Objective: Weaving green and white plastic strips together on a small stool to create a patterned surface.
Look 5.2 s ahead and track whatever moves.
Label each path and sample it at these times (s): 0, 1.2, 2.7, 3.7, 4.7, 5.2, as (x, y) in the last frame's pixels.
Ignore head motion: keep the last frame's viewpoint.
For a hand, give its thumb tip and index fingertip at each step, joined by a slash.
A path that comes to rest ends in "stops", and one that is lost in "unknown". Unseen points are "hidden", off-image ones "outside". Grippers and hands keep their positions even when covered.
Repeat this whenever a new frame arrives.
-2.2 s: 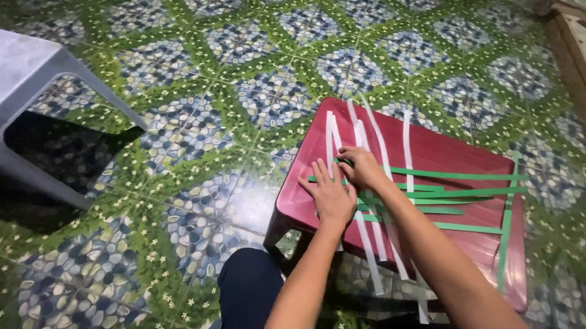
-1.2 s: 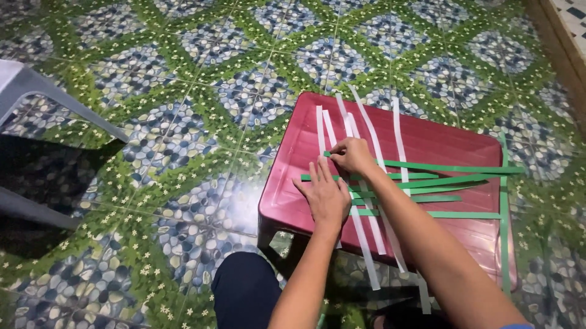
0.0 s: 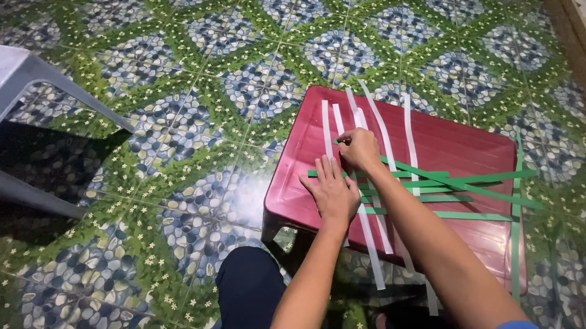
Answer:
green plastic strip: (435, 177) (419, 154) (416, 165) (416, 168) (417, 172) (421, 174)
left hand: (347, 181)/(334, 158) (346, 181)/(323, 160) (346, 174)/(330, 158) (347, 180)/(342, 165) (351, 179)/(347, 178) (353, 179)/(349, 179)
right hand: (342, 146)/(336, 141) (345, 161)/(340, 151) (380, 172)/(369, 165) (380, 181)/(380, 166) (384, 186)/(379, 172) (384, 185)/(379, 172)

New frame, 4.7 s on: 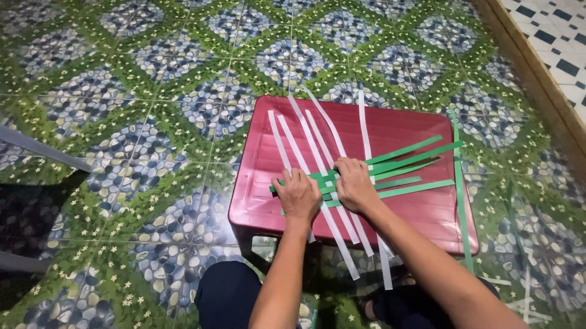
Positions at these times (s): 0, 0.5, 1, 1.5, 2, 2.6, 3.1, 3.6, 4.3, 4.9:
left hand: (307, 179)/(304, 178) (309, 178)/(306, 179) (306, 177)/(305, 181) (306, 182)/(303, 178) (303, 182)/(302, 180) (304, 182)/(302, 179) (305, 184)/(303, 178) (305, 186)/(301, 177) (300, 182)/(302, 178) (260, 189)/(257, 168)
right hand: (341, 180)/(334, 168) (340, 179)/(333, 168) (340, 179)/(334, 171) (339, 178)/(333, 170) (324, 206)/(334, 195) (332, 197)/(334, 184) (332, 189)/(332, 181) (327, 192)/(326, 186) (316, 210)/(316, 188) (295, 228)/(288, 180)

